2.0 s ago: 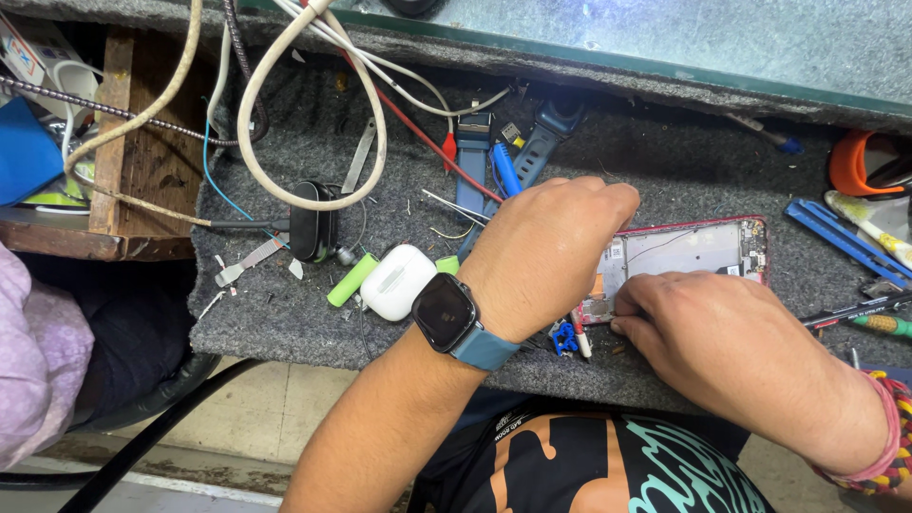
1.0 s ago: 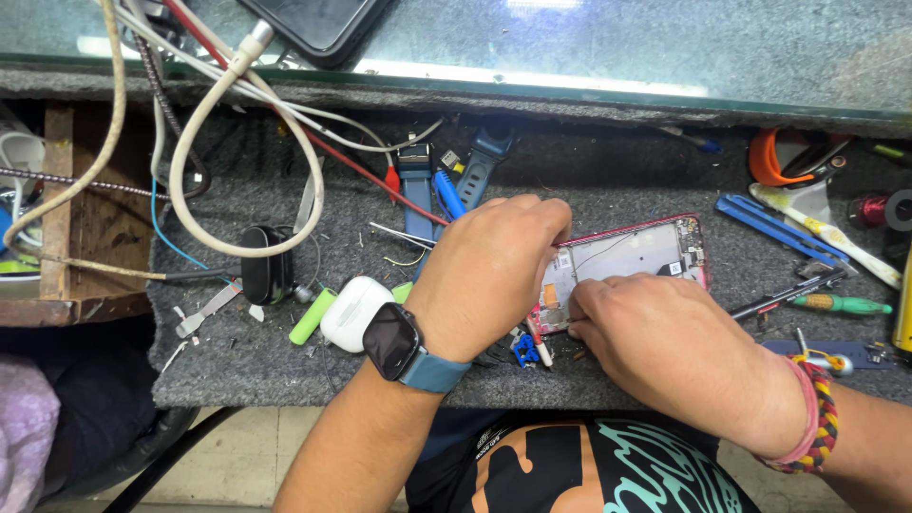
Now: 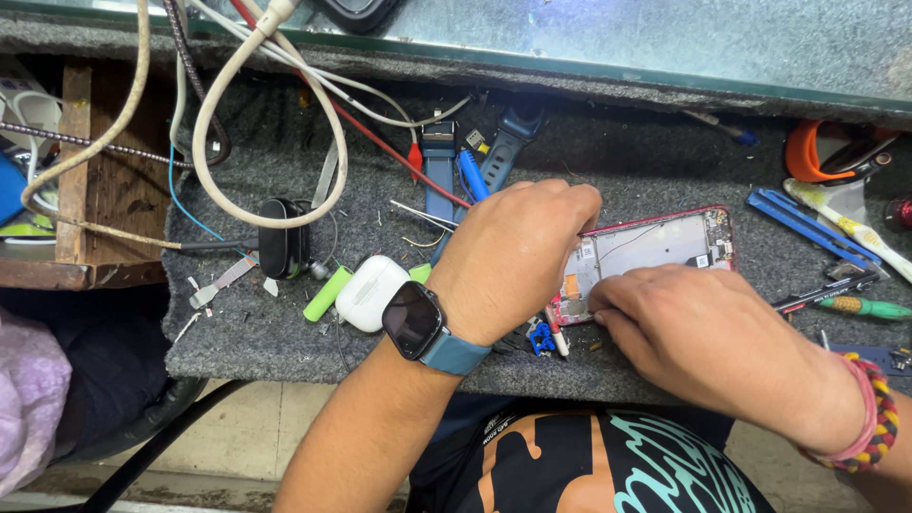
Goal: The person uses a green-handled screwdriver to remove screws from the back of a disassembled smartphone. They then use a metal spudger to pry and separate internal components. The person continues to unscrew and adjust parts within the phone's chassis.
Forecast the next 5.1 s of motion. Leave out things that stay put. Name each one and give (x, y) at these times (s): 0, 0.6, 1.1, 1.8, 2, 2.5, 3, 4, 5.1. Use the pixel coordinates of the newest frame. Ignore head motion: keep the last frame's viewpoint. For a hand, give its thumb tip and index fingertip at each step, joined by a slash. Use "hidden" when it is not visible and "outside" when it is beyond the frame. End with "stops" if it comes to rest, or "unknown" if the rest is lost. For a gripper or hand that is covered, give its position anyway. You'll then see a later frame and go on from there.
red smartphone chassis: (641, 261) (638, 262) (639, 262) (642, 265) (650, 263) (663, 258) (675, 251) (702, 229) (700, 245)
left hand: (572, 231)/(576, 227) (569, 232)/(573, 229) (573, 235)/(574, 230) (574, 232)/(574, 227) (575, 235)/(576, 227) (583, 225)/(590, 217) (586, 209)/(598, 199) (622, 265)/(665, 177) (678, 305)/(701, 254)
right hand: (598, 325)/(601, 307) (597, 328)/(609, 313) (605, 332)/(609, 314) (646, 341)/(635, 309) (669, 375)/(665, 345) (729, 422)/(728, 398) (740, 339)/(729, 293) (727, 296)/(716, 209) (759, 302)/(753, 281)

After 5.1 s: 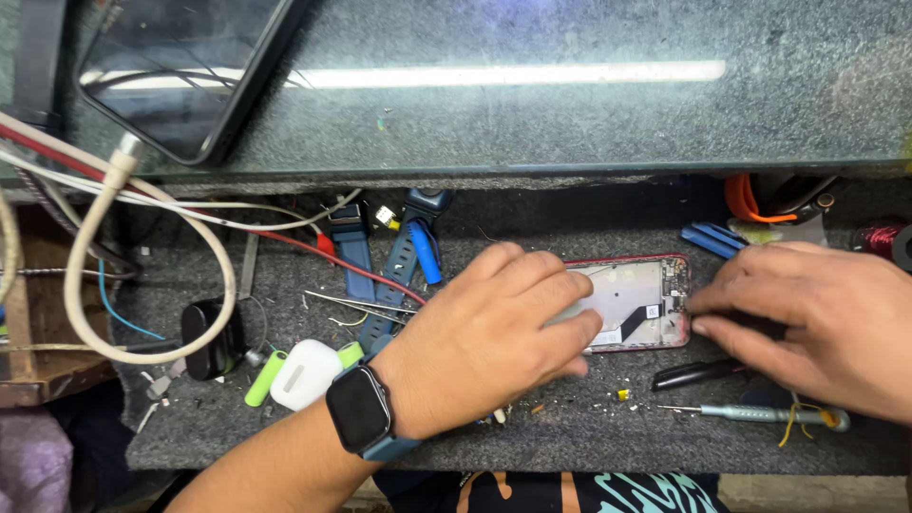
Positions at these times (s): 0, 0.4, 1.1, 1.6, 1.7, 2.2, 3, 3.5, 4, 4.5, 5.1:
red smartphone chassis: (601, 304) (601, 301) (600, 306) (581, 303) (581, 303) (595, 302) (604, 295) (604, 291) (604, 291) (596, 284) (594, 287)
black pen-shaped tool: (705, 372) (718, 373) (696, 339) (689, 362) (696, 408) (664, 396) (630, 383) stops
green-handled screwdriver: (809, 348) (809, 348) (809, 348) (809, 348) (809, 348) (809, 348) (809, 348) (836, 341) (781, 289) (845, 261) (790, 279)
left hand: (574, 379)/(589, 322) (561, 376)/(584, 318) (603, 378)/(621, 309) (575, 349)/(601, 317) (600, 375)/(630, 348) (601, 361)/(574, 342) (606, 370)/(627, 327) (597, 353)/(628, 311) (601, 350)/(631, 308) (608, 358)/(649, 311) (605, 358)/(648, 314)
right hand: (706, 337)/(701, 311) (726, 395)/(706, 356) (691, 352)/(698, 310) (709, 387)/(713, 350) (695, 409)/(710, 380) (758, 331)/(783, 322) (842, 301)/(815, 292) (838, 359)/(835, 323) (832, 300)/(781, 272) (785, 274)/(817, 246) (729, 280)/(769, 276)

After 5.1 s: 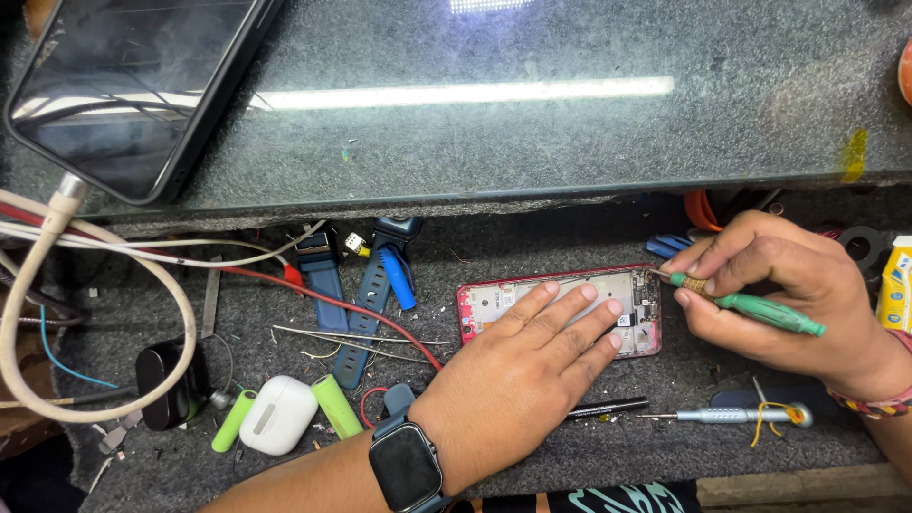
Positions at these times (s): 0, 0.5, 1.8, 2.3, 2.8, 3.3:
green-handled screwdriver: (738, 301) (729, 297) (654, 306) (669, 295) (643, 299) (647, 299)
right hand: (685, 301)/(720, 297) (682, 300)/(715, 293) (625, 313)/(638, 297) (634, 306)/(654, 291) (615, 310)/(628, 294) (612, 307)/(631, 292)

